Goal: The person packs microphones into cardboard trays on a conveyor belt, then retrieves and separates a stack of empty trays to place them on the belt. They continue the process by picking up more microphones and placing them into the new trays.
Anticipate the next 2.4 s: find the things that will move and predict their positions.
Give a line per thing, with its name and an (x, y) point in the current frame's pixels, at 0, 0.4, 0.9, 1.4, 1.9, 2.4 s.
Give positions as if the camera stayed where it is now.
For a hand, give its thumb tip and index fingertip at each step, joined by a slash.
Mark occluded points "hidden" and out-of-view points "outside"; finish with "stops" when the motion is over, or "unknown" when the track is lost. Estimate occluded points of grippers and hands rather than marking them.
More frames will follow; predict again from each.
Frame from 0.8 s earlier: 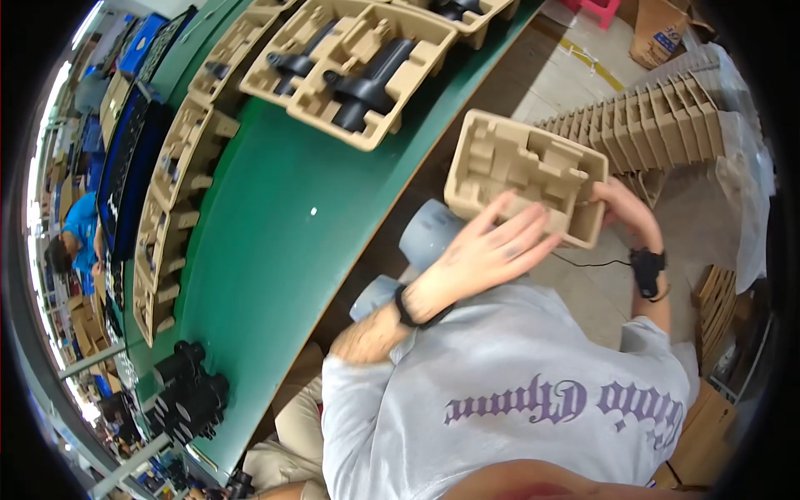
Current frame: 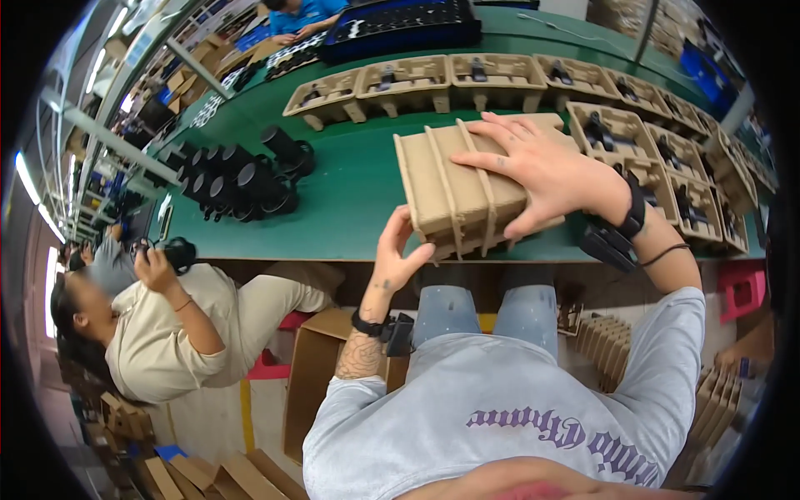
stack of nested cardboard trays: (475, 187) (483, 178) (415, 158) (370, 201) (425, 202) (544, 203)
empty molded cardboard tray: hidden hidden (532, 130) (495, 116) stops
left hand: (431, 241)/(421, 205) (439, 178)/(453, 171) (370, 161)/(379, 152) (298, 234)/(291, 206) (341, 201)/(336, 167) (396, 139)/(384, 131)
right hand: (519, 230)/(463, 150) (563, 207)/(507, 119) (568, 187)/(563, 108) (508, 203)/(510, 123) (495, 275)/(455, 176) (552, 274)/(562, 178)

